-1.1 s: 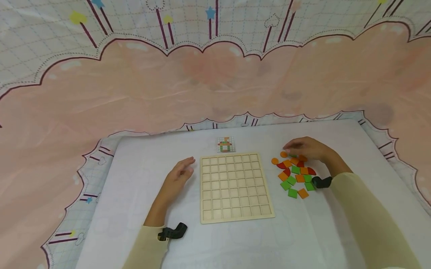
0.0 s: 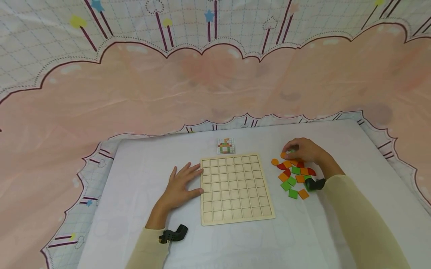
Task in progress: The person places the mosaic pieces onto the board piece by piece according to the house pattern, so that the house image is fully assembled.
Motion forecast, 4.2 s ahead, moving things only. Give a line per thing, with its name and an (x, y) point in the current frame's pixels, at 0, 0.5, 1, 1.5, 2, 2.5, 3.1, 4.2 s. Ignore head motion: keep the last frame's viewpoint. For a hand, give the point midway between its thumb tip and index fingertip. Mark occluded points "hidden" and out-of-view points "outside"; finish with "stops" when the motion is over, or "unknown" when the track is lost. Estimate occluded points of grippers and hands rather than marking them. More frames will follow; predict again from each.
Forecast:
orange round tile: (284, 155) (282, 155) (262, 154) (242, 156) (238, 159) stops
right hand: (278, 155) (275, 152) (257, 152) (239, 154) (232, 155) (232, 158) (232, 159) (254, 149)

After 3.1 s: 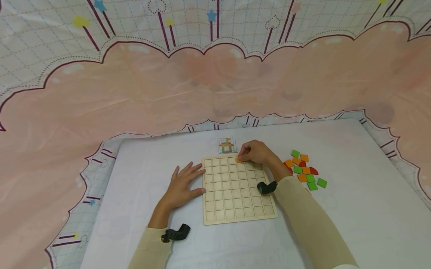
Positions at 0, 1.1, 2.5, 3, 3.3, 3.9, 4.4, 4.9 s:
orange round tile: (277, 161) (277, 161) (276, 161) (274, 160) (266, 158) (246, 157) (233, 159) (231, 160)
right hand: (234, 158) (256, 148) (271, 161) (267, 160) (260, 157) (240, 155) (228, 157) (226, 158)

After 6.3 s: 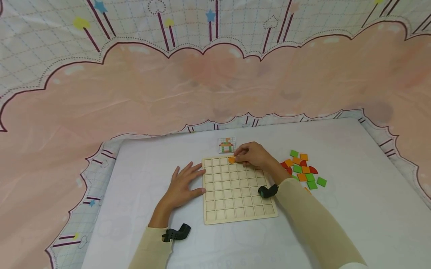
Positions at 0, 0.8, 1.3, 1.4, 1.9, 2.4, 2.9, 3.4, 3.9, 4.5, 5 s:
orange square tile: (289, 162) (289, 162) (288, 162) (288, 162) (288, 161) (278, 157) (264, 156) (249, 158) (235, 163) (233, 166) (232, 167)
right hand: (230, 158) (268, 154) (282, 162) (282, 163) (283, 163) (275, 158) (261, 156) (245, 157) (233, 162) (229, 164) (228, 166)

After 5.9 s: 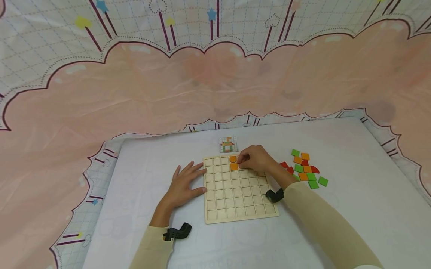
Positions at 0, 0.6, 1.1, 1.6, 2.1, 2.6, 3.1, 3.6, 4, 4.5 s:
green square tile: (296, 152) (296, 152) (296, 152) (296, 152) (294, 153) (285, 154) (261, 160) (245, 170) (237, 173) (236, 174)
right hand: (233, 166) (253, 156) (283, 149) (292, 151) (289, 153) (280, 153) (258, 159) (240, 167) (232, 172) (231, 171)

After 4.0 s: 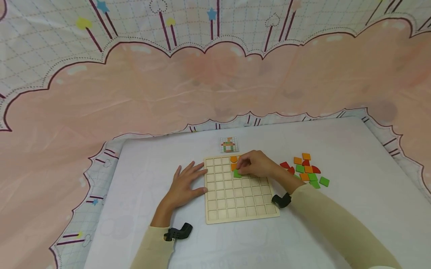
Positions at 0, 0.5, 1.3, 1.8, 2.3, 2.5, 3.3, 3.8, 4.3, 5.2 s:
red quarter-circle tile: (285, 164) (285, 164) (285, 164) (285, 164) (285, 164) (285, 164) (283, 160) (268, 158) (253, 166) (246, 172)
right hand: (233, 172) (232, 171) (234, 173) (248, 166) (272, 158) (277, 160) (276, 162) (260, 159) (246, 166) (239, 171)

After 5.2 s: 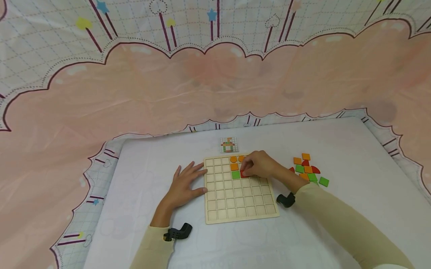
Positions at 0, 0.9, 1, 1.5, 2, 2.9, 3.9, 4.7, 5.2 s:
green square tile: (290, 184) (290, 184) (290, 184) (290, 184) (288, 184) (266, 172) (227, 176) stops
right hand: (238, 173) (246, 176) (249, 176) (268, 172) (280, 183) (261, 168) (222, 173) (223, 175) (230, 174)

